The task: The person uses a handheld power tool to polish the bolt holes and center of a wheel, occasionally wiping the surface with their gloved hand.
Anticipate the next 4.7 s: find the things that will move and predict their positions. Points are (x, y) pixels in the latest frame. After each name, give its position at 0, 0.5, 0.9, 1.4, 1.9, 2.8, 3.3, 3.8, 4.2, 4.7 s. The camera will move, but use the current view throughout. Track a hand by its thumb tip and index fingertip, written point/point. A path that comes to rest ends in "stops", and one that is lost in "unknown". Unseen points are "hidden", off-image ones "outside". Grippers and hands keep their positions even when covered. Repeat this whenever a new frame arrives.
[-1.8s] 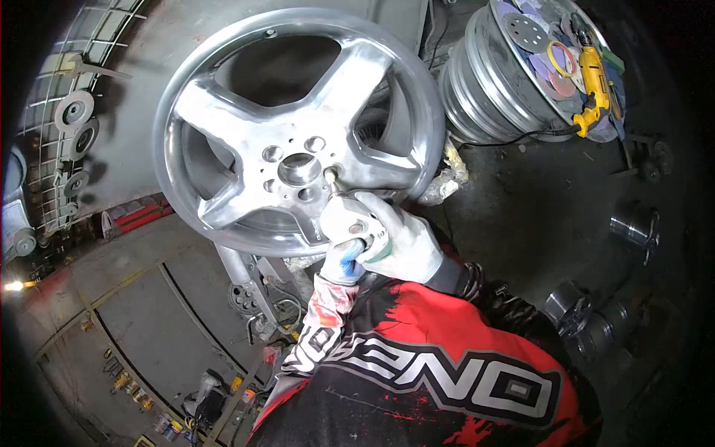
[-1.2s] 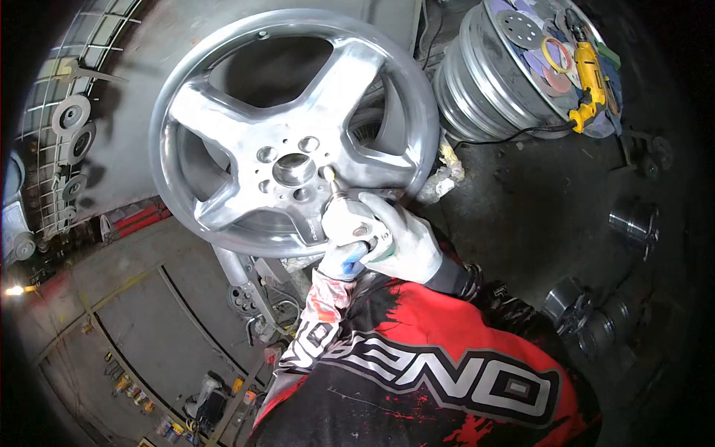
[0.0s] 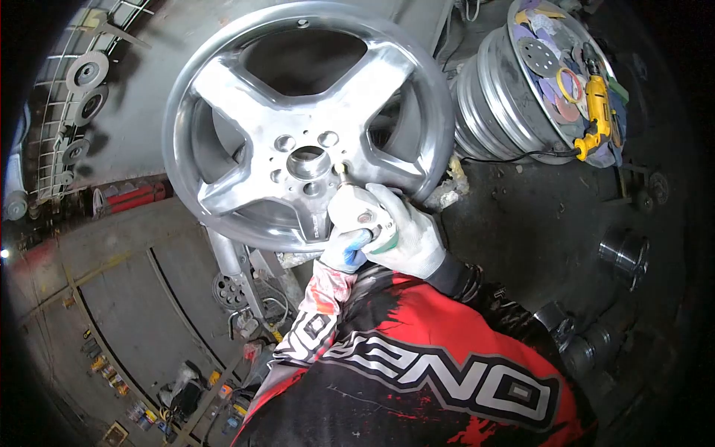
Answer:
white and green handheld rotary polisher: (360, 213) (360, 216) (358, 217) (354, 217) (363, 209) (363, 211) (367, 223) (367, 220) (404, 233) (486, 219)
left hand: (363, 232)/(367, 203) (366, 231)/(371, 198) (360, 235)/(366, 201) (355, 235)/(364, 204) (368, 226)/(372, 198) (370, 225)/(376, 195) (371, 238)/(375, 200) (376, 236)/(378, 196) (403, 271)/(404, 221) (241, 240)/(237, 238)
right hand: (367, 244)/(376, 185) (371, 245)/(380, 188) (369, 247)/(377, 190) (364, 248)/(368, 186) (364, 241)/(369, 184) (360, 243)/(361, 190) (366, 255)/(368, 200) (366, 258)/(368, 201) (389, 272)/(409, 205) (452, 253)/(496, 199)

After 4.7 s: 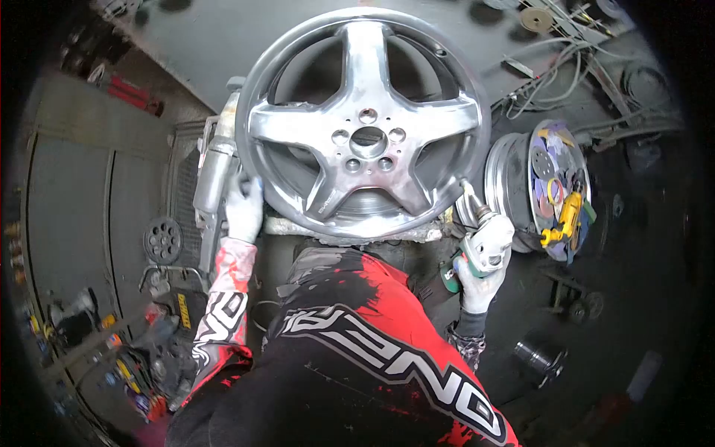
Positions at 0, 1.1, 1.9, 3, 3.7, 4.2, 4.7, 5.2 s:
white and green handheld rotary polisher: (488, 241) (432, 315) (400, 244) (401, 208) (395, 210) stops
left hand: (257, 175)/(248, 173) (268, 94)/(267, 82) (319, 199)/(323, 193) (401, 213)/(415, 196) (394, 216)/(411, 198) (394, 211)/(409, 200) (391, 218)/(408, 201) (394, 229)/(416, 209)
right hand: (454, 260)/(498, 230) (392, 315)/(455, 311) (369, 266)/(425, 224) (380, 230)/(418, 188) (373, 228)/(417, 190) stops

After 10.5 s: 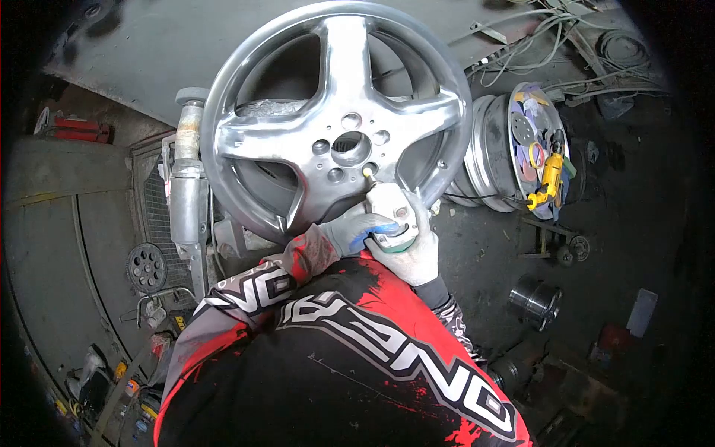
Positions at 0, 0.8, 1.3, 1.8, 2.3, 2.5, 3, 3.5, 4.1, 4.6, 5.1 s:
white and green handheld rotary polisher: (391, 212) (387, 211) (396, 209) (393, 209) (392, 210) (389, 211) (389, 211) (391, 208) (393, 212) (403, 222) (401, 214)
left hand: (390, 221)/(404, 200) (384, 220)/(399, 201) (397, 219)/(410, 194) (395, 217)/(409, 195) (392, 222)/(405, 202) (388, 224)/(403, 204) (389, 222)/(405, 203) (390, 219)/(405, 198) (391, 222)/(406, 200) (404, 239)/(420, 214) (407, 228)/(418, 203)
right hand: (373, 237)/(411, 188) (372, 235)/(407, 188) (375, 234)/(414, 186) (374, 233)/(414, 187) (374, 233)/(412, 191) (373, 239)/(408, 191) (376, 236)/(409, 189) (375, 234)/(408, 186) (376, 235)/(410, 187) (382, 243)/(422, 198) (382, 241)/(416, 192)

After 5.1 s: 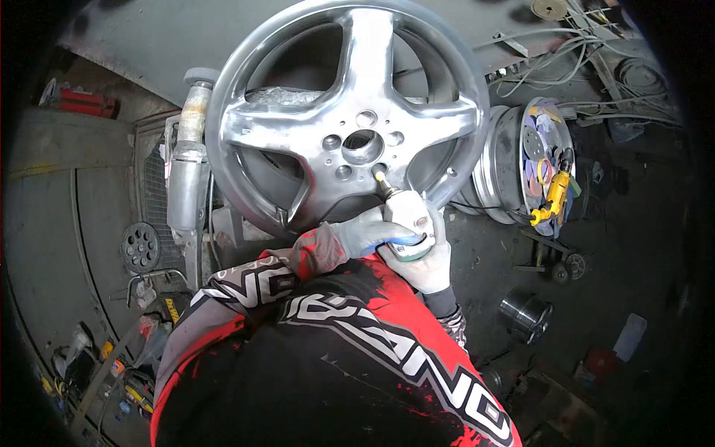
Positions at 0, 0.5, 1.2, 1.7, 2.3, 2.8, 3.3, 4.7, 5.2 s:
white and green handheld rotary polisher: (408, 220) (408, 217) (402, 221) (398, 217) stops
left hand: (413, 235)/(426, 210) (411, 226)/(422, 204) (402, 238)/(421, 212) (400, 229)/(415, 208) (401, 227)/(417, 206) (390, 222)/(407, 208) (400, 224)/(415, 204) (399, 236)/(416, 211) (400, 225)/(414, 202)
right hand: (386, 246)/(426, 199) (385, 242)/(426, 195) (378, 242)/(425, 198) stops

